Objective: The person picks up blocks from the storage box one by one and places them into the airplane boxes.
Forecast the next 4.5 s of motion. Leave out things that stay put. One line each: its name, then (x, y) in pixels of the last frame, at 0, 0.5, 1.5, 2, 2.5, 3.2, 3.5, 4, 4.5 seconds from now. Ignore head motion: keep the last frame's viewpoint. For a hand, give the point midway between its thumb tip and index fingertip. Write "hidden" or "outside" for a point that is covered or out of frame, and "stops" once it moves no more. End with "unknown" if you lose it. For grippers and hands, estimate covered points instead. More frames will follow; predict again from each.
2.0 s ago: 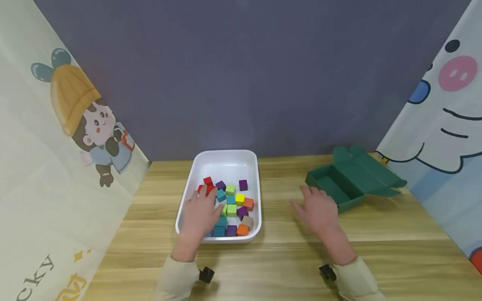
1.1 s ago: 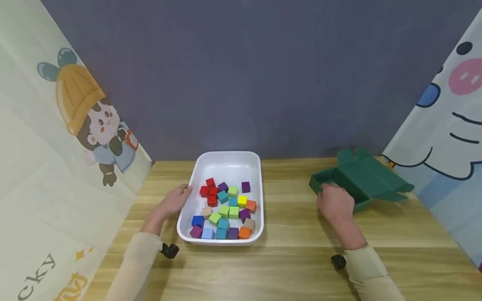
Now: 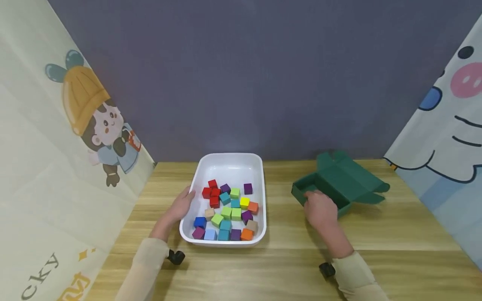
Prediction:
green cardboard box: (335, 185) (329, 187) (320, 189) (320, 189) (320, 189) (320, 189) (320, 189) (320, 189) (318, 200)
red cube: (212, 184) (212, 184) (212, 184) hidden hidden (242, 179) (280, 180) (292, 188) (290, 187)
right hand: (311, 200) (304, 202) (256, 179) (210, 185) (209, 186) (242, 183) (279, 184) (296, 190) (294, 189)

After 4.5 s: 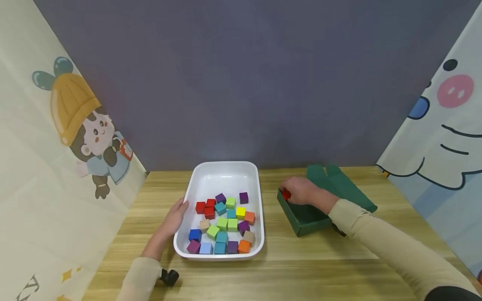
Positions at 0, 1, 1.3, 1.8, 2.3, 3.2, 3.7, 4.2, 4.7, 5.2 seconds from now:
red cube: (200, 207) (200, 207) (200, 207) (200, 207) (197, 208) (199, 201) (247, 187) (290, 188) (295, 191) (292, 192)
right hand: (289, 197) (296, 199) (295, 195) (222, 201) (198, 210) (200, 204) (248, 191) (293, 188) (298, 192) (295, 195)

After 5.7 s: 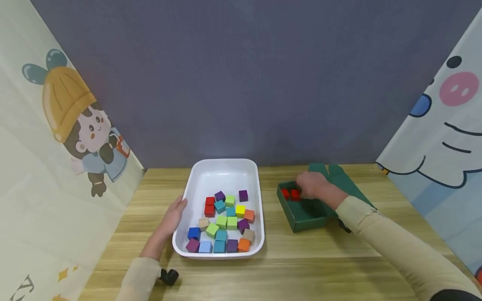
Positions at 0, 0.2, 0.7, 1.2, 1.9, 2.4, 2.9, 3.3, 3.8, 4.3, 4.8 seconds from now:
red cube: (210, 201) (210, 201) (210, 201) (210, 201) (210, 201) (208, 204) (213, 191) (253, 186) (296, 182) (303, 185) (301, 188)
right hand: (306, 195) (305, 196) (301, 197) (270, 187) (205, 199) (209, 205) (214, 194) (253, 189) (298, 184) (307, 186) (304, 190)

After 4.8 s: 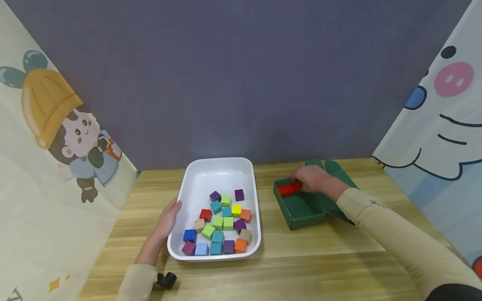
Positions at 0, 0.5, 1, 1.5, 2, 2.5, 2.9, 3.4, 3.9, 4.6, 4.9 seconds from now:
red cube: (206, 215) (206, 215) (206, 215) (206, 215) (206, 215) (202, 215) (201, 213) (226, 196) (277, 193) (285, 194) (284, 196)
right hand: (300, 188) (303, 190) (305, 191) (267, 191) (205, 218) (203, 219) (202, 217) (224, 202) (279, 195) (288, 196) (287, 198)

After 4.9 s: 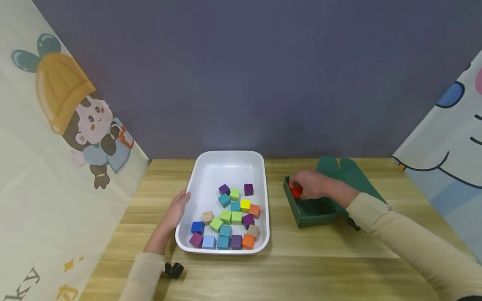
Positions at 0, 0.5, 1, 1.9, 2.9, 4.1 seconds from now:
purple cube: (224, 190) (224, 190) (224, 190) (224, 190) (221, 191) (298, 183)
right hand: (300, 194) (298, 196) (304, 200) (258, 191) (222, 195) (301, 186)

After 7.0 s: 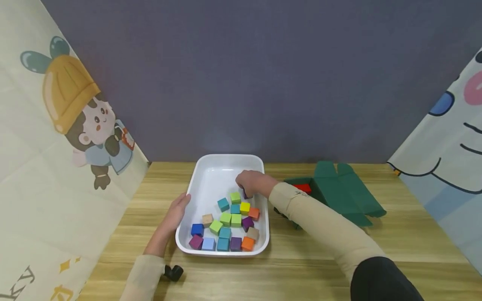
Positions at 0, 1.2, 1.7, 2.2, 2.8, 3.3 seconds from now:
purple cube: (246, 193) (308, 182) (312, 186) (308, 188) (307, 190) hidden
right hand: (247, 193) (310, 186) (315, 190) stops

